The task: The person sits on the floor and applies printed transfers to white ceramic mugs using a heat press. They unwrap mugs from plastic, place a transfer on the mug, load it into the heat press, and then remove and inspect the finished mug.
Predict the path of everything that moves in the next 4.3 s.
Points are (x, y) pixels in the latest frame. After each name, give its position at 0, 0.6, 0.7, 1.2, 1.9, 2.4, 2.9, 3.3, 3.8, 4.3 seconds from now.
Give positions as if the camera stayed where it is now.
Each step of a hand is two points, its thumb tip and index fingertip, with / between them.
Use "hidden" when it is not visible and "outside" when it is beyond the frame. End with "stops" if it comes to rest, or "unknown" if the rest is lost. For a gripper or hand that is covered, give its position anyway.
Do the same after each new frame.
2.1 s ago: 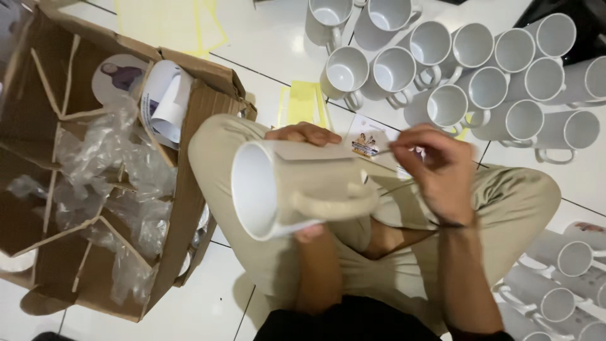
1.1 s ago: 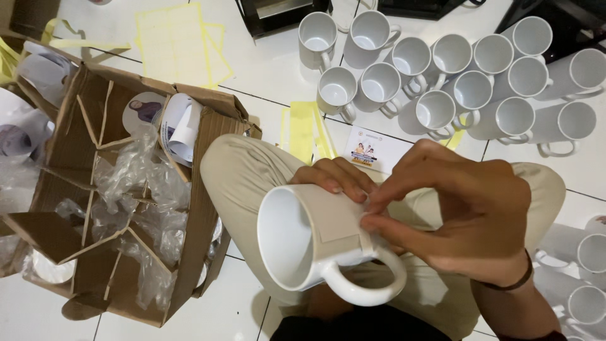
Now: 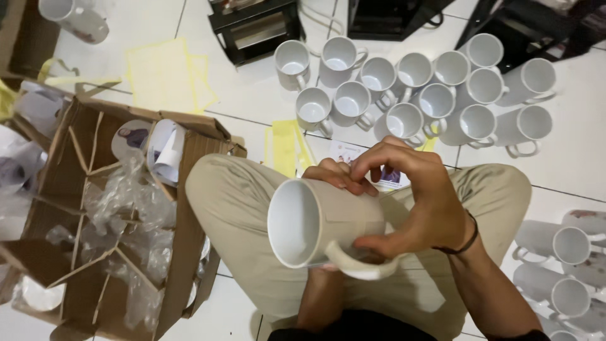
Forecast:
white mug wrapped in transfer paper: (324, 224) (426, 179) (424, 187) (409, 182) (399, 20) (388, 41) (390, 39) (384, 49) stops
plain white ceramic mug: (42, 293) (42, 293) (42, 293) (42, 293) (42, 293) (42, 293) (42, 293) (42, 293) (42, 293) (23, 303)
clear plastic mug bag: (38, 295) (38, 295) (38, 295) (38, 295) (38, 295) (38, 295) (38, 295) (38, 295) (38, 295) (12, 304)
left hand: (329, 271)/(338, 195) (443, 213)/(436, 161) (429, 225)/(434, 167) (420, 214)/(420, 160) (401, 147)/(376, 118) (391, 139)/(371, 115) (384, 139)/(370, 120) (350, 141)/(343, 128) (70, 272)/(45, 263) (61, 330)/(7, 332)
right hand: (352, 247)/(357, 181) (445, 184)/(450, 205) (446, 189)/(449, 204) (430, 188)/(433, 195) (417, 21)/(421, 37) (407, 39)/(412, 54) (406, 37)/(417, 27) (370, 67)/(377, 41) (130, 246)/(123, 234) (71, 278)/(36, 273)

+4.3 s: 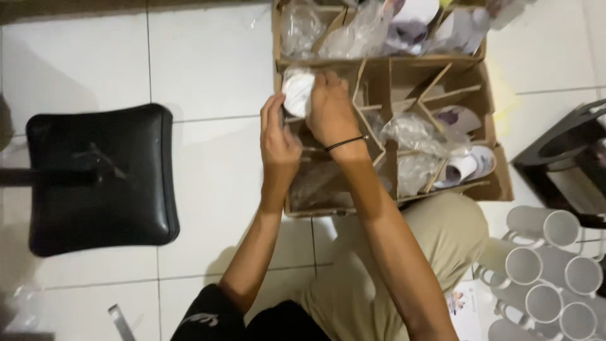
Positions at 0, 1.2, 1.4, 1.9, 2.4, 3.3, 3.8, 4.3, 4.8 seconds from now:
plain white ceramic mug: (300, 94) (469, 307) (499, 338) outside outside outside outside outside (517, 311)
clear plastic mug bag: (299, 87) (508, 291) (520, 332) outside outside (364, 233) (431, 177) (367, 97) (359, 185)
slotted cardboard divider: (358, 104) (406, 204) (424, 213) (424, 213) (424, 213) (424, 213) (419, 210) (372, 119) (362, 110)
left hand: (286, 135)/(285, 100) (406, 271)/(427, 267) (427, 280)/(419, 290) outside outside (352, 270)/(355, 278) (397, 221)/(440, 217) (381, 166)/(385, 105) (354, 209)/(350, 213)
right hand: (319, 117)/(319, 87) (521, 332)/outside outside outside outside outside (427, 321)/outside (427, 335)/outside outside

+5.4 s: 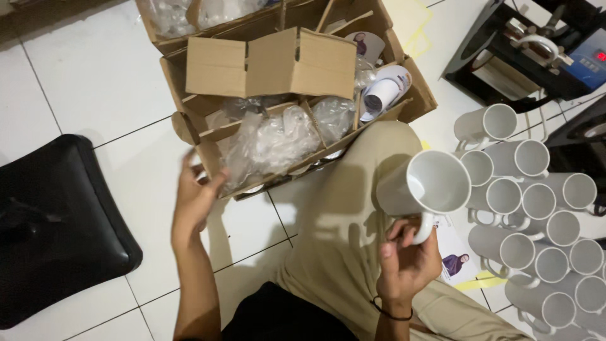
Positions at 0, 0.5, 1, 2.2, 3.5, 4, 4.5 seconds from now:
plain white ceramic mug: (425, 184) (372, 142) (417, 134) (325, 94) (484, 313) (492, 313) (496, 318)
cardboard box with empty wrappers: (294, 97) (278, 97) (250, 62) outside stops
left hand: (222, 174)/(191, 150) (193, 200)/(193, 164) (126, 182)/(125, 147) (324, 156)/(301, 85) (428, 250)/(463, 238) (432, 253)/(465, 240) (438, 257)/(471, 244)
right hand: (389, 247)/(401, 251) (350, 210)/(365, 219) (367, 214)/(399, 229) (343, 106)/(351, 144) (493, 340)/outside (497, 338)/outside outside

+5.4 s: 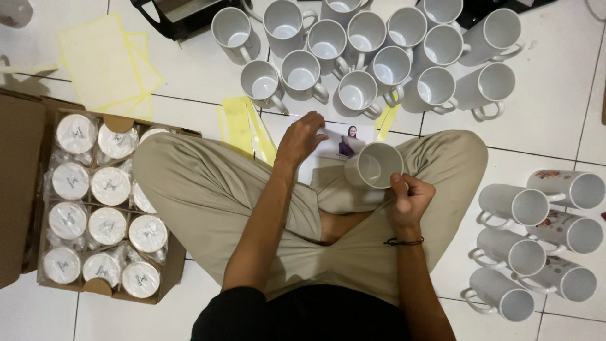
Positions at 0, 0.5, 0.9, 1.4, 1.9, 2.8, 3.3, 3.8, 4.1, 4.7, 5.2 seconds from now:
plain white ceramic mug: (375, 166) (364, 164) (346, 131) (348, 114) (352, 117) (318, 136) (304, 145) (314, 137) stops
printed portrait transfer sheet: (331, 140) (336, 142) (324, 150) (338, 132) (341, 133) (310, 143) (300, 151) (310, 144) stops
left hand: (327, 143)/(326, 132) (331, 146)/(334, 142) (333, 150)/(334, 98) (341, 130)/(335, 83) (350, 134)/(340, 112) (309, 146)/(305, 128) (303, 159)/(303, 130) (326, 150)/(311, 128) (329, 155)/(314, 123) (309, 140)/(307, 129) (317, 140)/(312, 125)
right hand: (395, 179)/(398, 204) (381, 177)/(391, 203) (385, 129)/(384, 163) (381, 113)/(388, 146) (380, 113)/(389, 143) (336, 152)/(346, 144) (325, 159)/(362, 131) (328, 159)/(340, 130) (325, 161)/(339, 130) stops

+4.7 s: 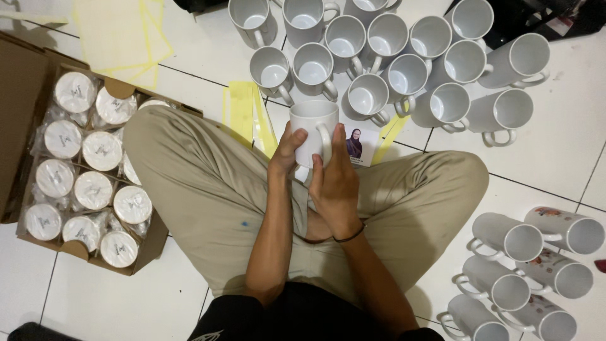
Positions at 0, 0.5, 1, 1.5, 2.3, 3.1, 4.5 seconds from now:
plain white ceramic mug: (314, 131) (316, 132) (312, 135) (310, 135) (311, 133) (310, 132) (324, 123)
printed portrait transfer sheet: (312, 137) (312, 139) (309, 142) (308, 142) (308, 141) (308, 140) (320, 128)
left hand: (310, 135)/(311, 123) (317, 137)/(317, 120) (316, 142)/(318, 115) (314, 144)/(317, 116) (315, 143)/(319, 115) (317, 143)/(314, 113) (330, 141)/(329, 121)

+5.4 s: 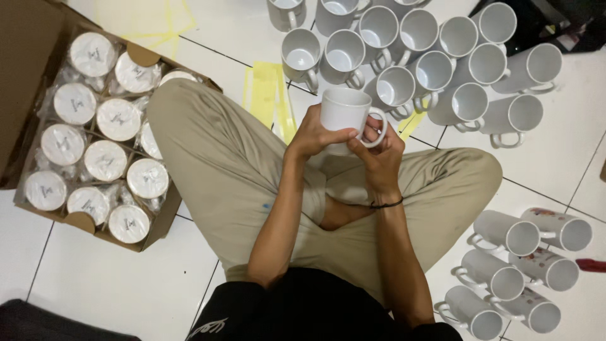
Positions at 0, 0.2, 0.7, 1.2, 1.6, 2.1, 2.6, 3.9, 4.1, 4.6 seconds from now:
plain white ceramic mug: (346, 114) (333, 107) (200, 64) (229, 67) (228, 65) (231, 67) (227, 65) (228, 63) (227, 62) (220, 63)
printed portrait transfer sheet: (343, 119) (331, 119) (211, 81) (238, 84) (237, 82) (240, 83) (237, 81) (236, 76) (234, 76) (228, 76)
small strip of tape: hidden hidden hidden hidden hidden hidden (273, 128) (243, 62) (240, 67) (244, 70)
left hand: (361, 139)/(350, 122) (351, 139)/(336, 113) (231, 82)/(188, 62) (258, 82)/(205, 70) (258, 82)/(207, 70) (259, 83)/(211, 73) (254, 81)/(209, 69) (268, 74)/(219, 64) (266, 70)/(221, 63) (261, 78)/(217, 65)
right hand: (350, 144)/(363, 122) (338, 143)/(356, 114) (276, 138)/(275, 123) (283, 120)/(289, 122) (277, 113)/(290, 115) (280, 116)/(287, 117) (285, 135)/(282, 137) (244, 63)/(270, 39) (235, 66)/(268, 31) (237, 66)/(254, 26)

